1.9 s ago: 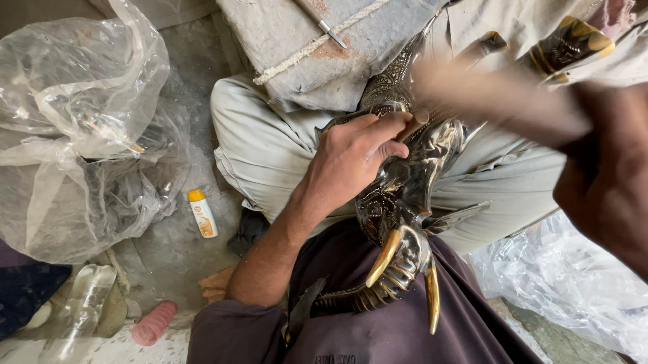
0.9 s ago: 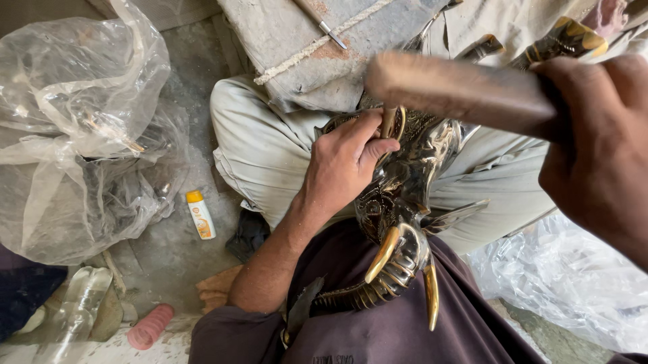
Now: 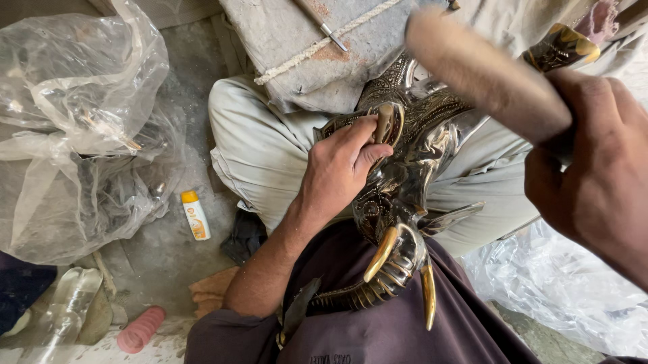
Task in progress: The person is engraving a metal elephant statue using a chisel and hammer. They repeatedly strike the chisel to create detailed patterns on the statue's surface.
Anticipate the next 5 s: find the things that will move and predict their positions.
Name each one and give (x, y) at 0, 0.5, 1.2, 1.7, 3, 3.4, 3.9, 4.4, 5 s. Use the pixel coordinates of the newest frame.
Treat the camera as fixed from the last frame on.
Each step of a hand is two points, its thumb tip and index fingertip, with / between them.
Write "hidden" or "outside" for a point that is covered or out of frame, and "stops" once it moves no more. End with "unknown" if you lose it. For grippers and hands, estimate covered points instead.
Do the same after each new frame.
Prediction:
engraved metal elephant statue: (401, 168) (401, 168) (401, 168) (401, 168) (401, 168) (403, 159) (427, 151) (387, 125) (424, 113)
small chisel: (383, 124) (390, 144) (365, 133) (383, 146) (301, 164) (325, 174) (341, 151) (316, 100) (291, 77)
wooden mallet stick: (501, 89) (474, 127) (444, 102) (500, 85) (511, 48) (552, 22) outside (571, 64) outside
left hand: (391, 149)/(385, 124) (385, 158)/(391, 131) (375, 152)/(364, 132) (381, 161)/(386, 135) (318, 162)/(317, 162) (333, 182)/(337, 173) (358, 165)/(355, 160) (329, 113)/(323, 110) (314, 86)/(306, 75)
right hand: (545, 137)/(553, 85) (552, 151)/(532, 110) (511, 114)/(493, 65) (494, 131)/(518, 78) (525, 110)/(523, 48) (517, 81)/(573, 49) (581, 66)/(612, 58) (523, 89)/(564, 76) (581, 69)/(643, 46)

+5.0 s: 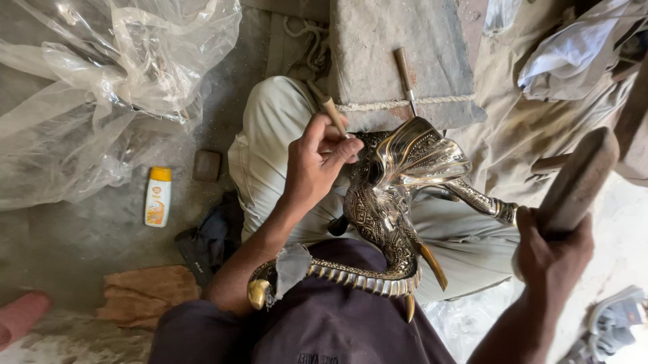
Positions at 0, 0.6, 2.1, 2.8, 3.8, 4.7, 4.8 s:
small chisel: (337, 121) (363, 124) (351, 139) (349, 145) hidden hidden hidden
wooden mallet stick: (569, 197) (436, 98) (388, 111) (373, 119) (348, 127) (387, 145) (384, 140)
left hand: (358, 141)/(349, 126) (375, 145)/(368, 130) (365, 149)/(360, 144) (362, 152)/(361, 150) (368, 160)/(366, 157) (372, 168)/(362, 154) (374, 169)/(365, 159)
right hand: (515, 213)/(545, 214) (506, 116)/(502, 79) (430, 103)/(449, 94) (421, 119)/(428, 104) (409, 125)/(410, 103) (452, 143)/(453, 119) (449, 140)/(445, 116)

